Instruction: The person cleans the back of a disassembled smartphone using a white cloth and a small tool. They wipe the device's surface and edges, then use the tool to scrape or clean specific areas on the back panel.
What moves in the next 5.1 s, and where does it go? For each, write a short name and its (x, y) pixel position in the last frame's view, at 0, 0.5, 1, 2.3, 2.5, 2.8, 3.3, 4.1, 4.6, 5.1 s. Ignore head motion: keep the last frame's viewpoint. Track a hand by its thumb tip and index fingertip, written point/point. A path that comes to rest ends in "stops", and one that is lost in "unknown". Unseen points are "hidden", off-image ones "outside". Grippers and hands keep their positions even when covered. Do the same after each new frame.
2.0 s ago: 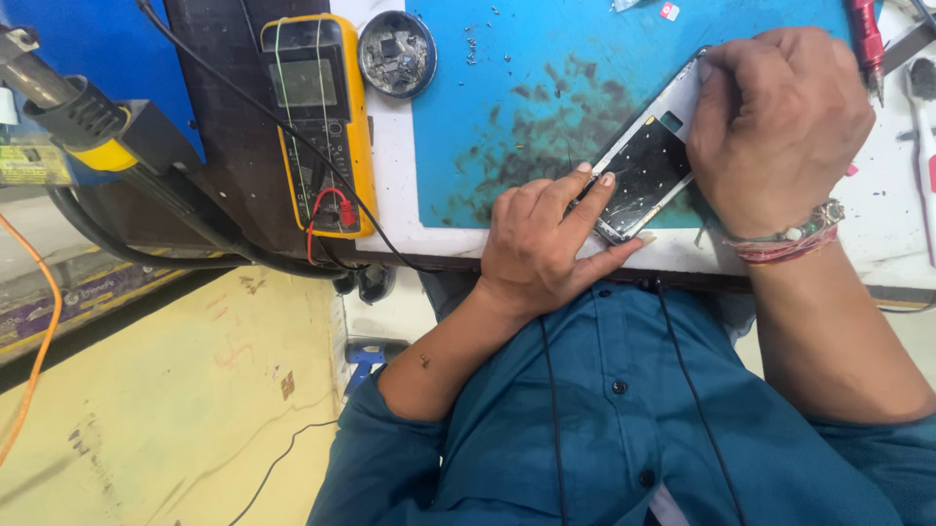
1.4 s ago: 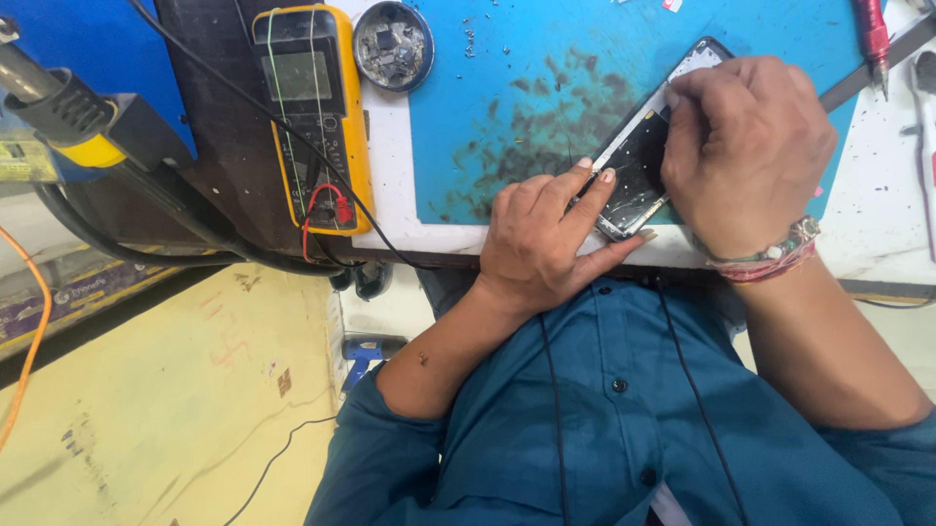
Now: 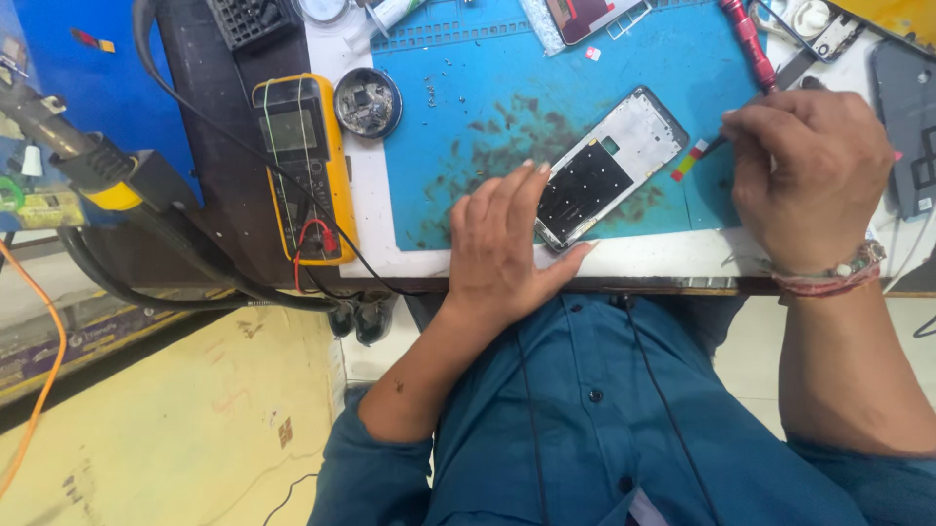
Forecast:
smartphone frame: (607, 167) (583, 180) (563, 183) (531, 184) (531, 193) (536, 188) stops
pale blue-white cloth: hidden hidden hidden (569, 232) (605, 213) (589, 187) (607, 209) (513, 140) (567, 181) (608, 206)
pink tweezers: (895, 156) (795, 141) stops
left hand: (585, 247)/(539, 170) (523, 210)/(558, 123) (530, 212)/(530, 161) (560, 231)/(578, 188) (584, 270)/(571, 219) (592, 271)/(569, 216) stops
right hand: (755, 143)/(740, 136) (857, 81)/(859, 72) (862, 77)/(870, 66) (580, 238)/(580, 224) (610, 232)/(615, 204) (609, 195)/(611, 192) (630, 215)/(640, 213) (534, 138)/(551, 141) (583, 181)/(601, 179) (628, 211)/(640, 207)

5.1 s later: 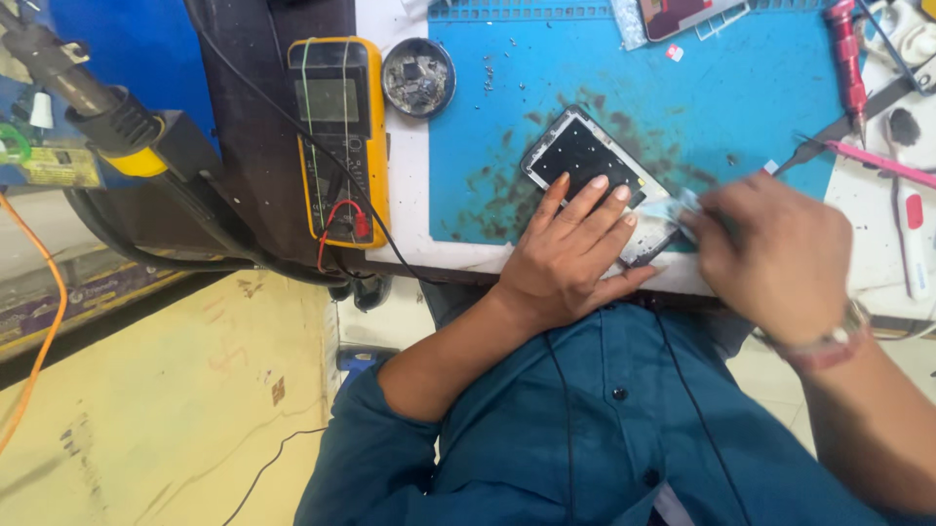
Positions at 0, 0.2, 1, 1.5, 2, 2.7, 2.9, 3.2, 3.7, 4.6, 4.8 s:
smartphone frame: (603, 180) (590, 176) (596, 179) (581, 173) (612, 180) (607, 176) (618, 181) (640, 180) (629, 157) (607, 193) (602, 190)
pale blue-white cloth: (671, 209) (568, 110) (613, 161) (566, 116) (723, 231) (670, 215) (743, 265) (778, 245) (795, 236) (663, 188) (634, 142)
left hand: (648, 274)/(630, 219) (649, 275)/(634, 218) (650, 271)/(632, 218) (650, 275)/(637, 220) (655, 268)/(632, 216) (654, 266)/(633, 213) (661, 275)/(643, 208) (612, 223)/(678, 122) (616, 157)/(613, 134) (623, 234)/(590, 146) (622, 232)/(590, 146)
right hand: (692, 217)/(707, 214) (592, 112)/(612, 117) (634, 166)/(653, 169) (588, 113)/(601, 115) (733, 232)/(752, 227) (680, 210)/(704, 209) (759, 254)/(769, 252) (802, 251)/(809, 249) (815, 235)/(824, 235) (659, 150)/(677, 156) (649, 125)/(662, 133)

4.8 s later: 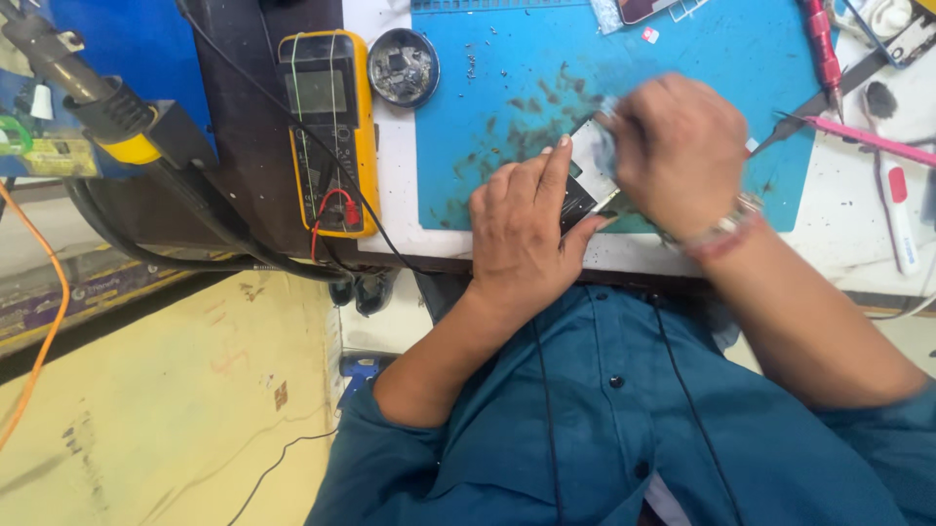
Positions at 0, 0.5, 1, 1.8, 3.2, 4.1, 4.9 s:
smartphone frame: (579, 183) (583, 184) (588, 187) (607, 179) (581, 187) (587, 195) (585, 196)
pale blue-white cloth: (607, 134) (633, 191) (916, 32) (921, 38) hidden hidden hidden
pink tweezers: (866, 139) (866, 139) (866, 139) hidden hidden (690, 162) (692, 137)
left hand: (601, 224)/(563, 140) (598, 221)/(563, 139) (608, 227)/(566, 137) (611, 181)/(592, 139) (616, 262)/(555, 154) stops
right hand: (621, 117)/(633, 124) (649, 162)/(668, 167) outside/(925, 102) (838, 158)/(832, 145) (567, 112)/(563, 103) (567, 109)/(565, 109) (567, 120)/(558, 104)

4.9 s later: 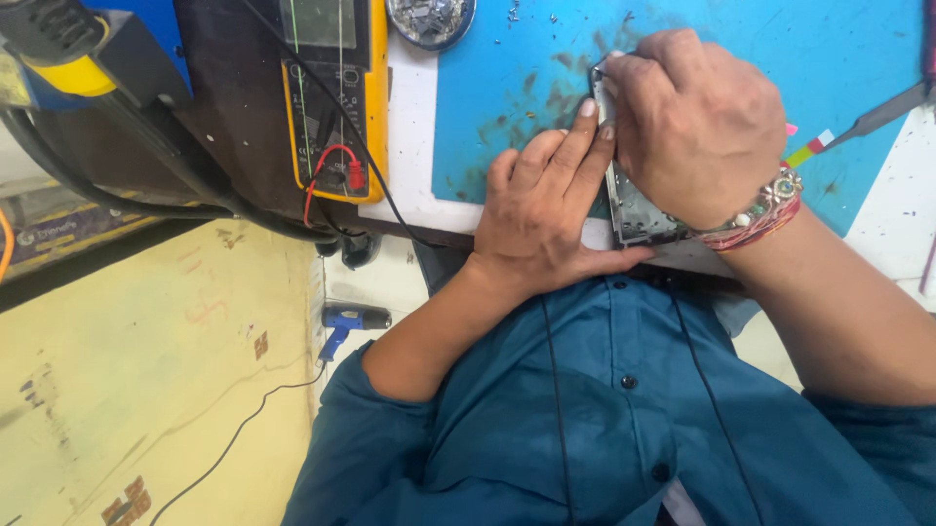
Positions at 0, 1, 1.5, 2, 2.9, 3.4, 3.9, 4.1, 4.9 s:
pink tweezers: (790, 130) (776, 140) (789, 109) (785, 119) (800, 98) (781, 134) (798, 116) (775, 139) (784, 141)
right hand: (627, 88)/(621, 66) (634, 85)/(622, 77) (640, 95)/(620, 88) (640, 80)/(631, 83) (625, 107)/(621, 98) (626, 77)/(624, 81) (616, 94)/(619, 101) (622, 73)/(617, 72) (631, 79)/(629, 68)

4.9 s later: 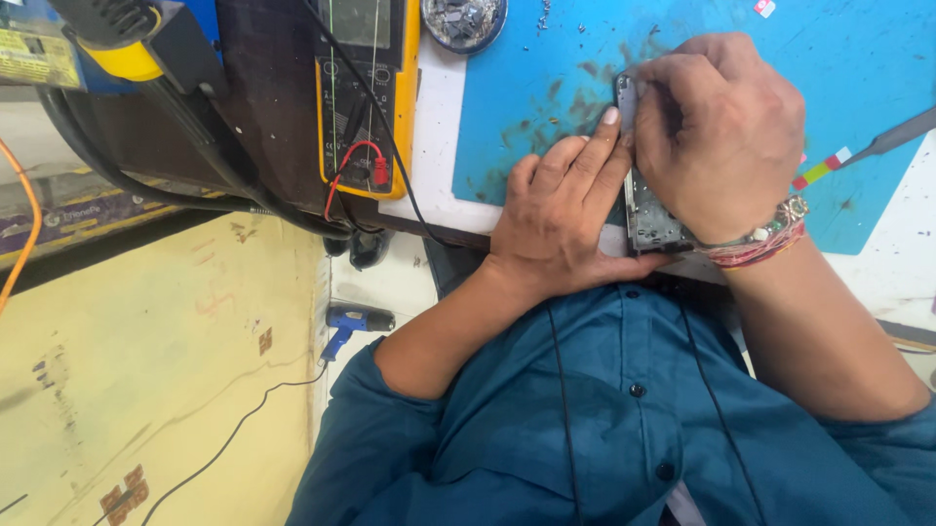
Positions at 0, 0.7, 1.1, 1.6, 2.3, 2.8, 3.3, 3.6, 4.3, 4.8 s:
pink tweezers: (801, 158) (800, 160) (807, 146) (796, 162) (794, 164) (792, 159) (804, 145) (802, 155) (796, 160) (810, 126)
right hand: (654, 92)/(653, 81) (657, 97)/(649, 89) (653, 95)/(647, 95) (649, 95)/(645, 87) (653, 99)/(648, 91) (655, 101)/(644, 96) (652, 99)/(648, 101) (652, 98)/(650, 95) (663, 96)/(656, 89) (661, 104)/(646, 100)

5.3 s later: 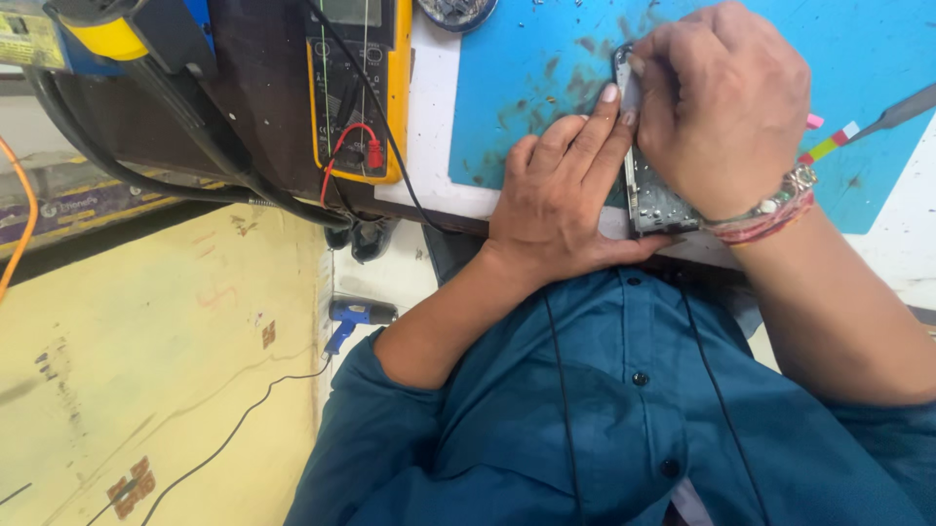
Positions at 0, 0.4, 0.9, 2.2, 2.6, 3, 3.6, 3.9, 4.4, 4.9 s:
smartphone frame: (643, 167) (647, 160) (640, 159) (682, 93) (659, 61) (649, 69) (661, 97) (661, 97) (670, 95) (680, 98)
pink tweezers: (813, 121) (832, 77) (812, 125) hidden (927, 165) (892, 155) (884, 160) stops
left hand: (664, 240)/(623, 114) (669, 239)/(625, 112) (664, 234)/(618, 111) (685, 91)/(724, 3) outside outside/(679, 23) (601, 37)/(681, 54) (634, 26)/(679, 27) (660, 30)/(700, 18) (661, 49)/(704, 33)
right hand: (666, 78)/(651, 70) (667, 77)/(646, 71) (667, 65)/(663, 61) (786, 198)/(817, 118) (733, 148)/(740, 129) (699, 139)/(694, 123) (695, 157)/(696, 143) (706, 127)/(703, 124) (688, 141)/(689, 132) (696, 148)/(690, 139)

